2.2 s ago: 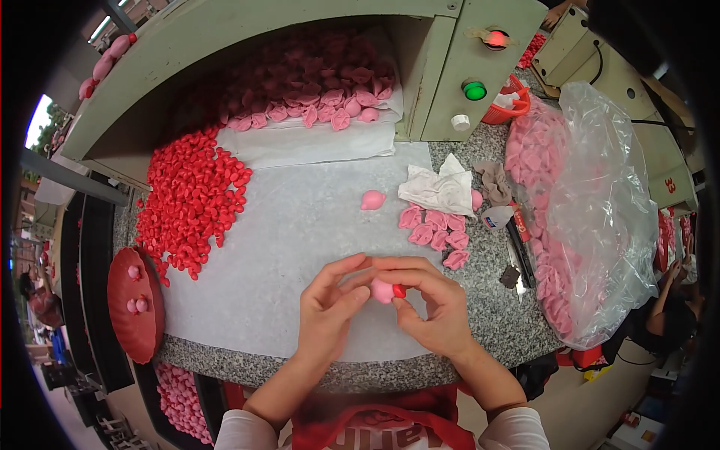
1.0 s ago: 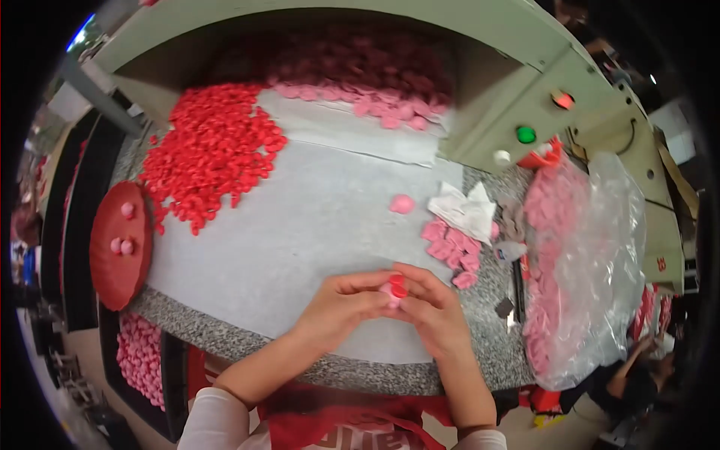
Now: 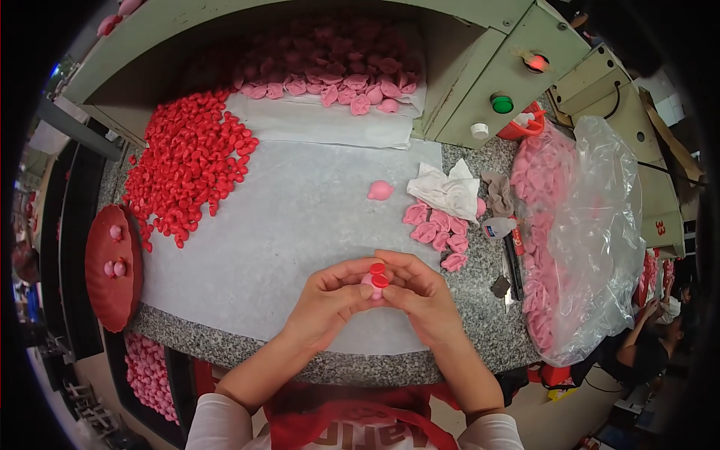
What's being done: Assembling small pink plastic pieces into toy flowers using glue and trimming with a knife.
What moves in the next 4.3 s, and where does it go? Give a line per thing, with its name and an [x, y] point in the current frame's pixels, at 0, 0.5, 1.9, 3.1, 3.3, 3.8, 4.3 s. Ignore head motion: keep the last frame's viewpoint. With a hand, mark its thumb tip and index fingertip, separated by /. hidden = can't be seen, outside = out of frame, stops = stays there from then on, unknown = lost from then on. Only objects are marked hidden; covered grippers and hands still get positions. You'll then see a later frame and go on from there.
pink plastic toy with red feet: [376, 282] [372, 278] [353, 263] [353, 264] [353, 264] [362, 271] [358, 278]
small glue bottle: [498, 227] [499, 227] [421, 325] [420, 324] [419, 323] [506, 247] [502, 244]
left hand: [368, 287]/[379, 262] [364, 281]/[378, 257] [347, 271]/[351, 239] unknown
right hand: [384, 291]/[379, 254] [511, 225]/[532, 216] [398, 321]/[415, 297] [397, 319]/[413, 296] [397, 320]/[413, 297] [502, 251]/[510, 237] [516, 257]/[525, 249]

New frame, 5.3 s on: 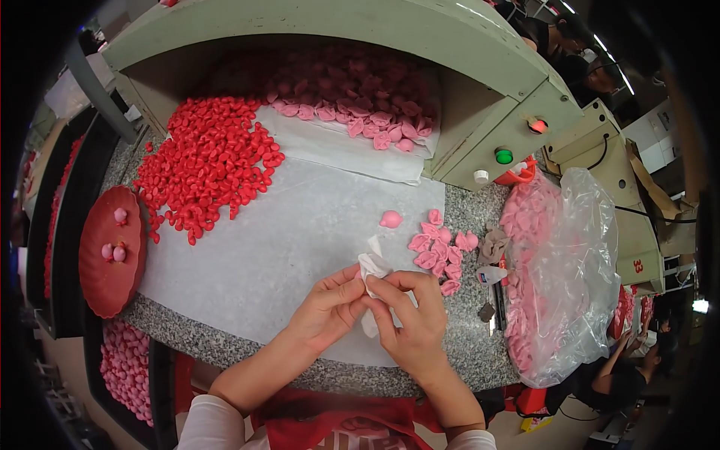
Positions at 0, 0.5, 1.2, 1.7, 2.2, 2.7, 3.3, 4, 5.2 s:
pink plastic toy with red feet: [368, 282] [366, 276] [381, 291] [381, 292] [379, 294] [376, 291] [388, 306] hidden [387, 309]
crumpled white tissue: [374, 276] [376, 295] [475, 269] [475, 269] [475, 269] [475, 269] [468, 260] [373, 288] [470, 219]
left hand: [356, 283]/[371, 265] [354, 280]/[368, 263] [366, 292]/[381, 272] [367, 292]/[382, 278] [371, 298]/[381, 282] [372, 297]/[378, 276] [373, 304]/[394, 292] [361, 306]/[380, 292] [386, 324]/[398, 289]
right hand: [375, 296]/[379, 281] [383, 294]/[390, 291] [395, 301]/[390, 267] [392, 300]/[388, 267] [383, 303]/[377, 274] [381, 300]/[377, 270] [475, 273]/[477, 266] [381, 317]/[393, 303] [486, 317]/[493, 309]

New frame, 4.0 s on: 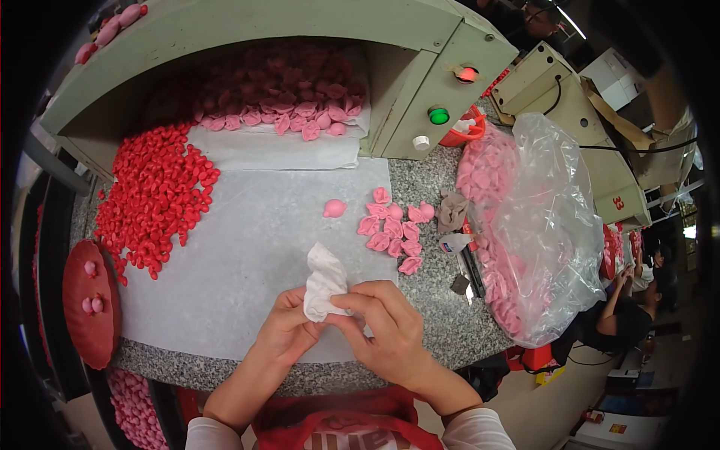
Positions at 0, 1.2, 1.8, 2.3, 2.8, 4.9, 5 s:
pink plastic toy with red feet: hidden [344, 302] [347, 306] [347, 303] [325, 277] hidden hidden
crumpled white tissue: [324, 283] [422, 190] stops
black utility knife: [474, 272] [474, 272] [472, 258] [413, 304] [376, 263] [378, 298] [379, 296]
left hand: [316, 304]/[334, 286] [345, 318]/[352, 279] [338, 316]/[351, 281] [331, 303]/[353, 277] [302, 275]/[331, 259] unknown
right hand: [338, 312]/[342, 297] [463, 287]/[469, 277] [467, 262]/[475, 251] [420, 316]/[417, 300] [386, 283]/[378, 251] [345, 321]/[376, 309] [344, 318]/[376, 309]

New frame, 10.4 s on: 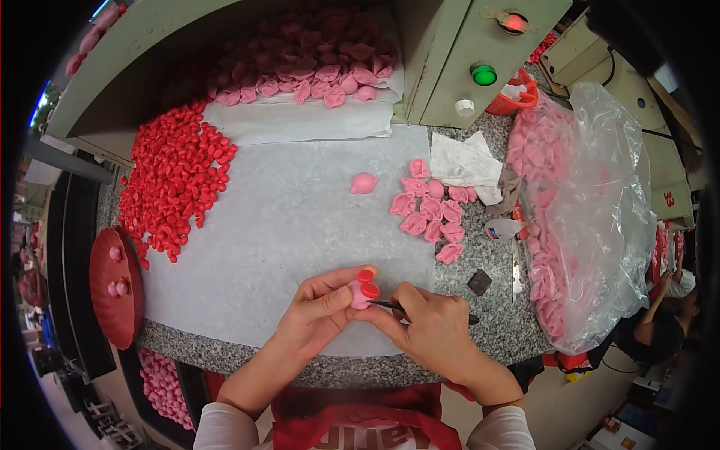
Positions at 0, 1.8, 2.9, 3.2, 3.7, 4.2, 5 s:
left hand: [343, 291]/[370, 268] [341, 288]/[369, 268] [347, 290]/[368, 258] [354, 296]/[360, 263] [343, 292]/[348, 270] [347, 295]/[353, 277] unknown

